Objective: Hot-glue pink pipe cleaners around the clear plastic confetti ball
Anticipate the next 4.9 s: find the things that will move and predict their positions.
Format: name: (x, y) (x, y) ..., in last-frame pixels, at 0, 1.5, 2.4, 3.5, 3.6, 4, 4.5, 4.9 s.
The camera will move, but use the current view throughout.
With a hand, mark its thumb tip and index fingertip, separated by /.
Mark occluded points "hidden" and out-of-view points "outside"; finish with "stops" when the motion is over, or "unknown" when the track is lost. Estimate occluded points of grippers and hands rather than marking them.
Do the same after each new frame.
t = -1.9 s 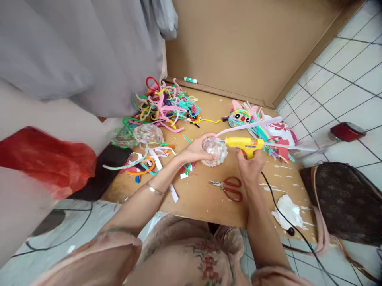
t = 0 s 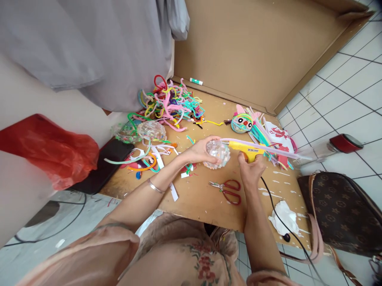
pink pipe cleaners: (260, 146) (260, 143) (259, 140) (257, 137) (257, 136) (256, 135) (259, 142) (260, 142)

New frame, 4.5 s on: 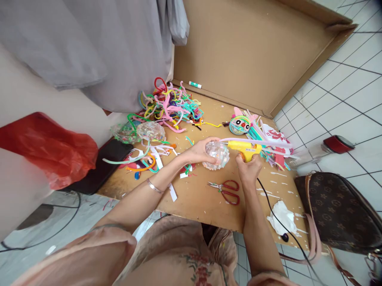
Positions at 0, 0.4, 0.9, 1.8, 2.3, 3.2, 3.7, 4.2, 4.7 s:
yellow hot glue gun: (246, 149) (245, 148) (246, 148) (246, 149) (246, 149) (246, 149) (242, 155) (248, 159) (248, 159)
pink pipe cleaners: (257, 142) (257, 142) (258, 141) (256, 138) (255, 134) (255, 134) (255, 138) (264, 164) (266, 175)
right hand: (239, 154)/(244, 156) (239, 155)/(243, 156) (239, 155)/(243, 157) (239, 155)/(243, 157) (239, 155)/(242, 156) (240, 155)/(243, 157) (236, 158)/(243, 161) (231, 156)/(237, 143) (232, 158)/(228, 154)

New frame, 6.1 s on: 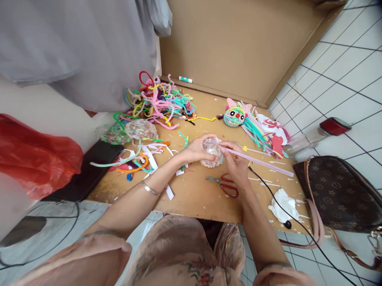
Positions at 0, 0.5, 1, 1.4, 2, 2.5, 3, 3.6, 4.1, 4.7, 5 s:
left hand: (217, 159)/(216, 139) (217, 159)/(216, 139) (218, 158)/(216, 140) (218, 158)/(215, 139) (218, 158)/(215, 138) (219, 158)/(216, 138) (218, 158)/(220, 136) (219, 158)/(217, 135) (219, 159)/(219, 135) (220, 159)/(219, 140) (219, 167)/(219, 141)

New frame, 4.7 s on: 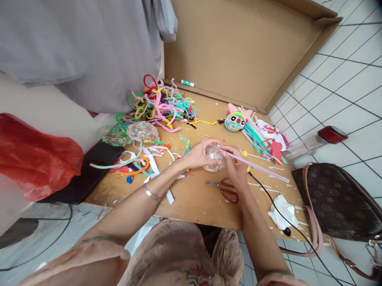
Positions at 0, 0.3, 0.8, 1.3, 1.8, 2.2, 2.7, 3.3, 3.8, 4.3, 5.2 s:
clear plastic confetti ball: (215, 156) (216, 157) (215, 158) (215, 154) (213, 148) stops
yellow hot glue gun: (245, 154) (245, 154) (245, 154) (245, 154) (245, 154) (245, 154) (245, 154) (245, 154) (245, 154) (238, 153) (244, 142)
pink pipe cleaners: (254, 165) (255, 165) (256, 166) (240, 125) (211, 100) (214, 101) (218, 100) (223, 105) (229, 110) (230, 114) (240, 127)
left hand: (221, 163)/(220, 145) (220, 172)/(220, 145) (219, 171)/(221, 146) (221, 160)/(217, 142) (217, 146)/(211, 135) (214, 144)/(213, 138) (215, 144)/(213, 138) (219, 153)/(214, 136) (219, 155)/(214, 136) (218, 156)/(212, 136) (218, 158)/(214, 138)
right hand: (224, 152)/(220, 150) (225, 153)/(220, 150) (224, 153)/(220, 150) (224, 155)/(225, 143) (210, 163)/(222, 137) (210, 162)/(221, 139) (209, 164)/(221, 139) (209, 165)/(221, 141) (223, 154)/(226, 142) (232, 155)/(244, 157) (239, 149)/(246, 151)

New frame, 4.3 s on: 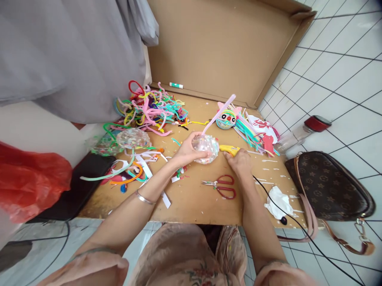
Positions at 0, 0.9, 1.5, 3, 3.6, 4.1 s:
yellow hot glue gun: (230, 150) (232, 140) stops
pink pipe cleaners: (218, 113) (230, 125) (232, 127) (235, 139) stops
right hand: (226, 153)/(238, 153) (230, 146)/(238, 147) (231, 146)/(239, 145) stops

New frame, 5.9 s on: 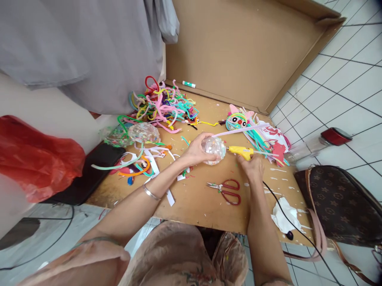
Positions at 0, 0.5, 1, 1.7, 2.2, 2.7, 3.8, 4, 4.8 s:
pink pipe cleaners: (236, 131) (239, 131) (240, 131) (239, 131) (240, 132) (243, 138) (233, 149) (245, 153) (241, 162)
right hand: (238, 155)/(245, 159) (225, 160)/(231, 141) (216, 165)/(221, 145) (214, 164)/(220, 146) (215, 165)/(220, 147) (212, 166)/(219, 149) (220, 150)/(215, 144) (225, 149)/(218, 148) (221, 155)/(217, 154)

